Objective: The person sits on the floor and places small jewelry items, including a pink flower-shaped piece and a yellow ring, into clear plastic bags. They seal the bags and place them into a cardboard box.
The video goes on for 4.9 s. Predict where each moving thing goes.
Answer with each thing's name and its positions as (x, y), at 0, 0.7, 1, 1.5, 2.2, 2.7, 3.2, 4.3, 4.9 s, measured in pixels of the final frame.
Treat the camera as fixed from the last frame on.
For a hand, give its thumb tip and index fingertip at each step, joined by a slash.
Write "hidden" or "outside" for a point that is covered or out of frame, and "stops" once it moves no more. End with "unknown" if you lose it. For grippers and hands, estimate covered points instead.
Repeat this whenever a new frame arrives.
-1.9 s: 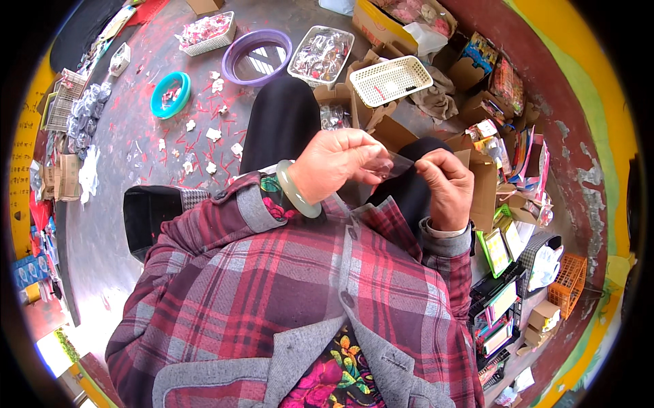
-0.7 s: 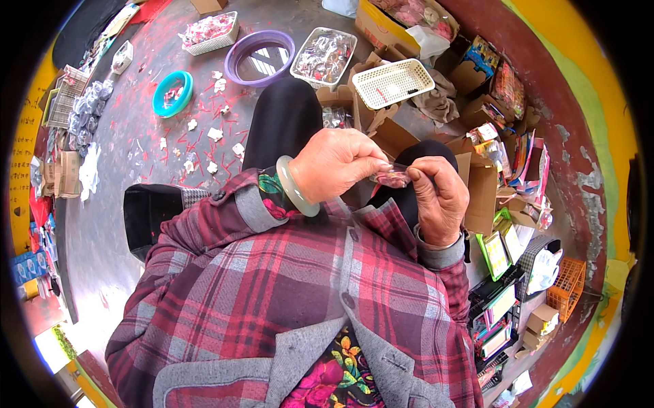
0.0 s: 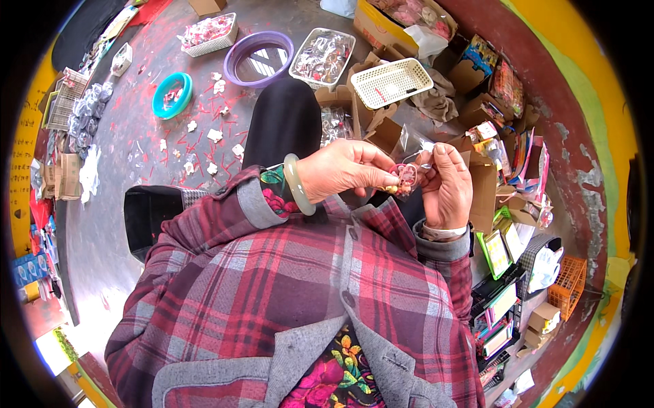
clear bag with pink and yellow jewelry: (407, 171) (407, 135) (383, 136) hidden hidden hidden hidden hidden hidden
left hand: (389, 177)/(397, 173) (331, 113)/(343, 114) (292, 133)/(304, 136) (276, 145)/(287, 148) (224, 154)/(227, 166) (248, 190)/(240, 201) (247, 191)/(244, 199) (242, 187)/(242, 174) (249, 182)/(241, 185)
right hand: (445, 148)/(434, 149) (420, 142)/(416, 139) (390, 137)/(391, 137) (363, 119)/(367, 121) (355, 136)/(360, 151) (338, 157)/(345, 169) (300, 178)/(303, 177) (303, 181)/(300, 166) (304, 182)/(301, 167)

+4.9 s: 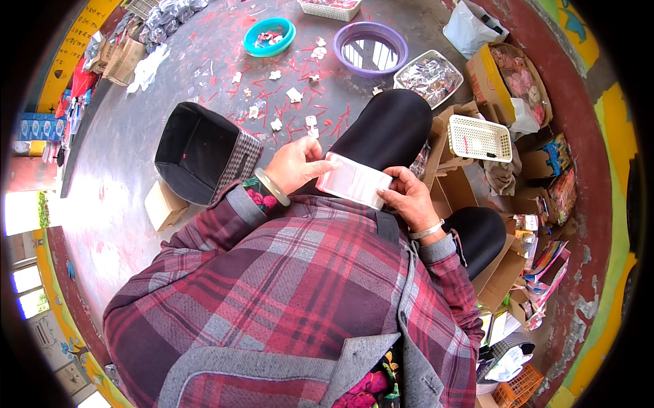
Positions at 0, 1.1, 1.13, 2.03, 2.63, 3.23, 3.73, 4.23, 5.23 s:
left hand: (330, 164)/(319, 161) (330, 166)/(320, 166) (330, 165)/(319, 166) (330, 168)/(329, 162) (336, 178)/(324, 169) (336, 176)/(327, 169) (337, 173)/(328, 172) (329, 166)/(325, 165) (338, 169)/(340, 168)
right hand: (380, 192)/(382, 176) (380, 192)/(382, 176) (380, 192)/(382, 177) (381, 192)/(381, 176) (381, 191)/(382, 176) (380, 192)/(382, 177) (380, 190)/(381, 174) (380, 186)/(381, 175) (389, 180)/(382, 180)

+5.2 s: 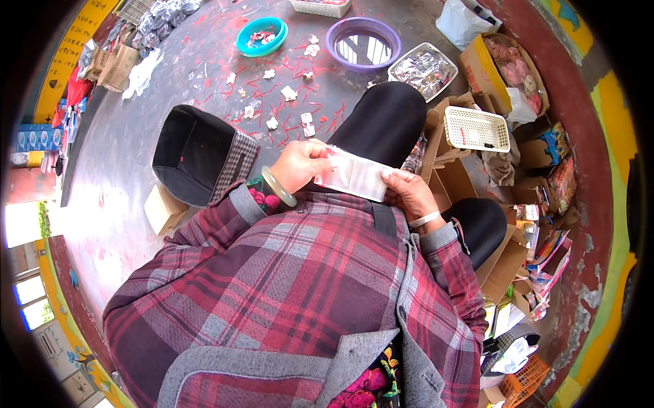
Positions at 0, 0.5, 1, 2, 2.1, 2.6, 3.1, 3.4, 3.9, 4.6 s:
empty clear bag with red seal strip: hidden hidden hidden (341, 165) (341, 165) (332, 160) (358, 131) (424, 125) (482, 178) (462, 195)
left hand: (334, 164)/(336, 163) (339, 168)/(331, 170) (342, 165)/(334, 164) (322, 159)/(315, 162) (322, 159)/(315, 161) (303, 147)/(294, 150) (345, 109)/(349, 116) (410, 101)/(419, 116) (466, 152)/(467, 169) (464, 165)/(466, 174)
right hand: (385, 173)/(379, 174) (377, 174)/(372, 171) (377, 170)/(371, 171) (379, 167)/(371, 173) (378, 167)/(370, 173) (377, 167)/(370, 174) (382, 166)/(376, 171) (457, 163)/(464, 156) (491, 186)/(491, 178) (478, 193)/(468, 187)

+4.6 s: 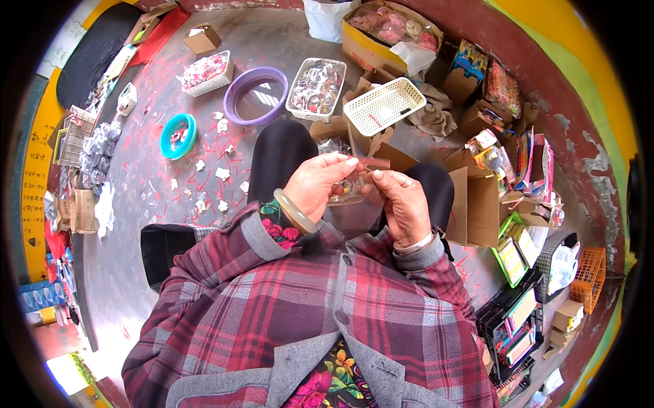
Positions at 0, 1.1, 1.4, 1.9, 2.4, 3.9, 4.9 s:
empty clear bag with red seal strip: (365, 186) (351, 198) (350, 208) (350, 202) (354, 192) (359, 195) (366, 200)
left hand: (348, 160)/(358, 165) (346, 157)/(356, 162) (354, 169)/(367, 183) (350, 175)/(359, 181) (343, 177)/(351, 177) (351, 184)/(359, 183) (355, 183)/(363, 183)
right hand: (379, 173)/(369, 174) (379, 177)/(379, 147) (377, 179)/(369, 171) (388, 179)/(381, 187) (422, 153)/(413, 160) (316, 277)/(314, 265) (303, 267)/(290, 244)

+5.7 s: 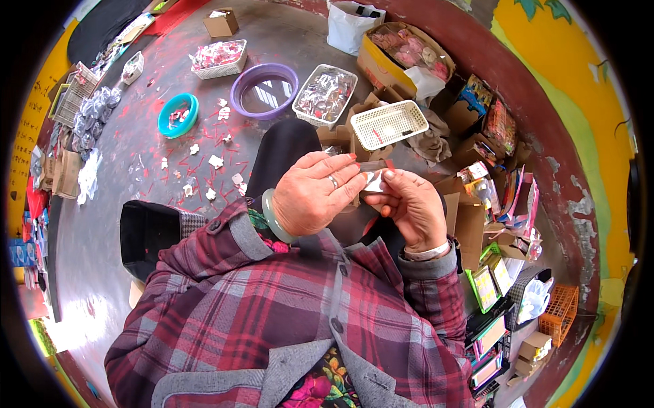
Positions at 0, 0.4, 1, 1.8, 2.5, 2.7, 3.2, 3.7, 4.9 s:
empty clear bag with red seal strip: (368, 189) (367, 196) (368, 185) (362, 213) (358, 221) (359, 220) (359, 216) (361, 211) (362, 198)
left hand: (342, 193)/(362, 175) (364, 201)/(374, 158) (351, 172)/(359, 174) (352, 197)/(354, 192) (358, 205)/(352, 202) (362, 204)/(355, 205) (355, 196)/(355, 200) (351, 193)/(352, 195) (338, 190)/(355, 194)
right hand: (395, 171)/(379, 174) (386, 199)/(385, 197) (388, 187)/(381, 186) (387, 195)/(381, 198) (377, 200)/(372, 204) (376, 201)/(372, 204) (383, 197)/(375, 200) (383, 197)/(377, 201) (394, 197)/(388, 191)

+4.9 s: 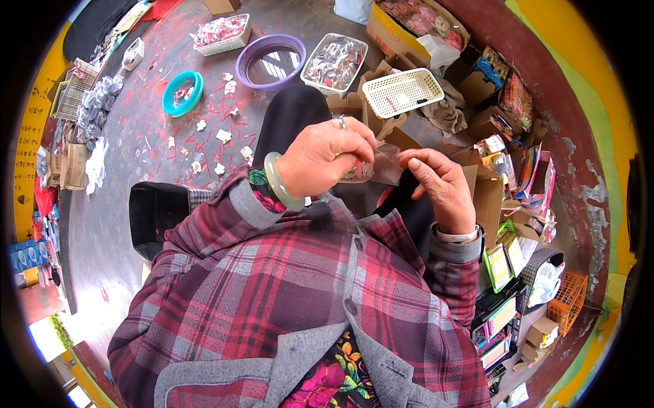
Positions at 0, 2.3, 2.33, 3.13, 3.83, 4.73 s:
empty clear bag with red seal strip: (376, 165) (373, 186) (373, 186) (384, 176) (388, 179) (371, 170)
left hand: (350, 157)/(369, 161) (376, 166)/(367, 166) (376, 167)/(368, 167) (377, 169)/(369, 174) (379, 168)/(366, 171) (376, 157)/(360, 161)
right hand: (411, 165)/(404, 159) (397, 165)/(390, 170) (397, 165)/(390, 169) (403, 164)/(393, 157) (412, 163)/(403, 151) (369, 182)/(382, 142)

